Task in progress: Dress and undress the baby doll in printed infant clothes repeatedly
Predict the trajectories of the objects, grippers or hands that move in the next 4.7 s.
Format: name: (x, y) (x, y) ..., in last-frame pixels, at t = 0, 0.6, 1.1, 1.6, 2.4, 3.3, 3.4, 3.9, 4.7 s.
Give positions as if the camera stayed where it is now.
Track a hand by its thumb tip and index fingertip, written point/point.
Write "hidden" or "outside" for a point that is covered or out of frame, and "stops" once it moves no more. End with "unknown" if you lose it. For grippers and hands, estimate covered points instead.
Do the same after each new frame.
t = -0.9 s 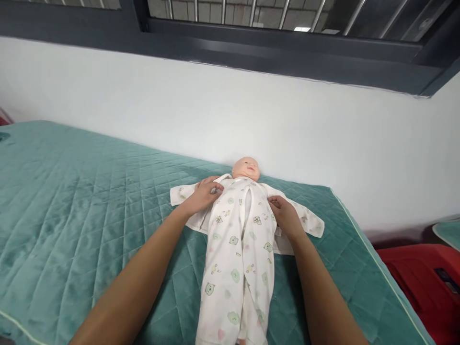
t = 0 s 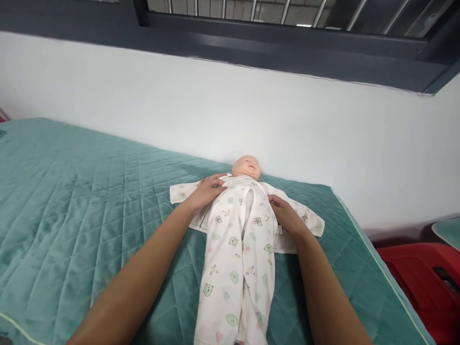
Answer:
left hand: (230, 187)/(230, 190) (223, 180)/(223, 181) (225, 191)/(231, 176) (218, 185)/(226, 180) (238, 200)/(238, 205) outside outside outside outside
right hand: (263, 205)/(265, 207) (269, 195)/(272, 202) (270, 196)/(271, 198) (266, 195)/(262, 188) (255, 204)/(254, 206) outside outside outside outside/(258, 344)

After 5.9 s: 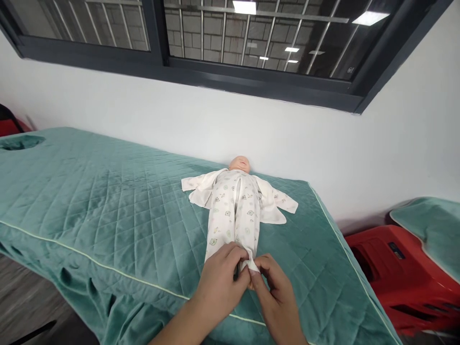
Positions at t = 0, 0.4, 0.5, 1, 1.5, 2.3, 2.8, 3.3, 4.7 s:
white printed baby shirt: (238, 189) (238, 189) (238, 189) (238, 189) (238, 189) (237, 192) (236, 193) (235, 197) (239, 204)
left hand: (242, 265)/(249, 265) (235, 264)/(242, 264) (231, 270)/(240, 268) (203, 243)/(212, 234) (223, 219)/(231, 210) (219, 213)/(223, 213) (208, 216)/(217, 218) (191, 199)/(185, 197) (237, 208)/(242, 205)
right hand: (251, 268)/(249, 272) (257, 278)/(251, 279) (260, 282)/(252, 283) (268, 261)/(264, 261) (254, 220)/(249, 218) (261, 230)/(252, 229) (256, 230)/(254, 236) (279, 218)/(283, 218) (254, 185)/(251, 190)

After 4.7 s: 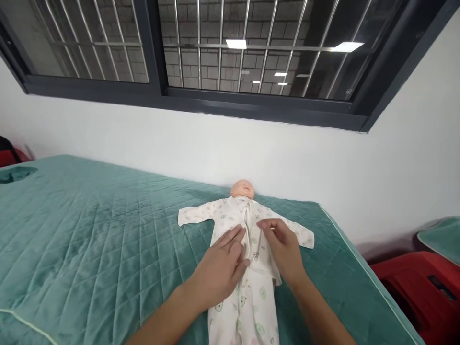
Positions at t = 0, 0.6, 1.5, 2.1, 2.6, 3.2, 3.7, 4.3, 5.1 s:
left hand: (245, 255)/(250, 249) (239, 196)/(245, 193) (243, 195)/(246, 198) (242, 200)/(244, 192) (240, 202)/(246, 203) (241, 199)/(247, 200) (242, 202)/(248, 201) (240, 197)/(243, 200) (243, 209)/(243, 212)
right hand: (262, 223)/(259, 227) (250, 202)/(251, 207) (248, 198)/(245, 196) (244, 202)/(244, 203) (246, 201)/(247, 206) (248, 197)/(246, 208) (250, 199)/(247, 198) (248, 206)/(249, 211) (250, 211)/(248, 212)

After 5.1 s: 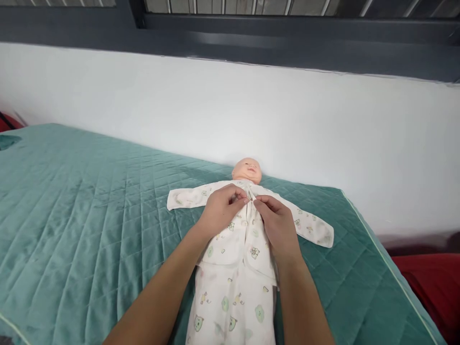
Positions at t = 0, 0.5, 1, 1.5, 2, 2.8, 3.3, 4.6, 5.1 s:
left hand: (246, 199)/(245, 201) (245, 197)/(246, 199) (245, 204)/(241, 200) (246, 202)/(245, 198) (242, 202)/(244, 202) (242, 224)/(240, 228) (241, 220)/(241, 223) (245, 226)/(241, 220) (238, 233)/(240, 224)
right hand: (256, 201)/(253, 202) (246, 204)/(247, 200) (242, 208)/(246, 202) (241, 210)/(244, 198) (248, 218)/(250, 207) (256, 227)/(261, 237) (249, 220)/(248, 224) (240, 232)/(248, 234) (241, 231)/(247, 233)

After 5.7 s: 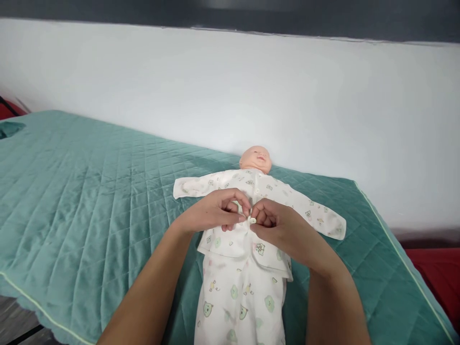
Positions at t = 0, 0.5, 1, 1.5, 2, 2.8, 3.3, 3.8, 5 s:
left hand: (246, 219)/(248, 213) (245, 207)/(247, 206) (224, 182)/(230, 176) (193, 194)/(198, 177) (172, 192)/(175, 175) (173, 189)/(176, 178) (176, 197)/(179, 175) (179, 230)/(181, 209) outside
right hand: (254, 224)/(258, 225) (262, 209)/(257, 210) (266, 202)/(261, 202) (292, 202)/(294, 190) (336, 227)/(334, 216) (345, 228)/(339, 214) (335, 226)/(334, 213) (310, 243)/(316, 224) outside

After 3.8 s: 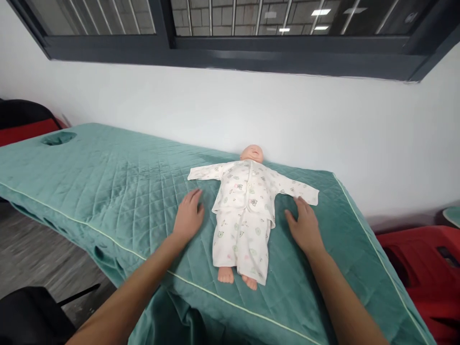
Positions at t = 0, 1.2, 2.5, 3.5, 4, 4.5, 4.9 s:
white printed baby shirt: (247, 190) (247, 190) (247, 190) (247, 190) (247, 190) (248, 191) (254, 184)
left hand: (199, 201)/(200, 188) (203, 276)/(209, 274) (233, 267)/(239, 268) (211, 270)/(218, 265) (205, 275)/(213, 268) (230, 176)/(237, 179) (238, 166)/(244, 170)
right hand: (291, 209)/(296, 198) (238, 285)/(230, 275) (254, 276)/(249, 275) (241, 278)/(228, 270) (244, 282)/(233, 282) (275, 191)/(272, 187) (276, 177)/(269, 173)

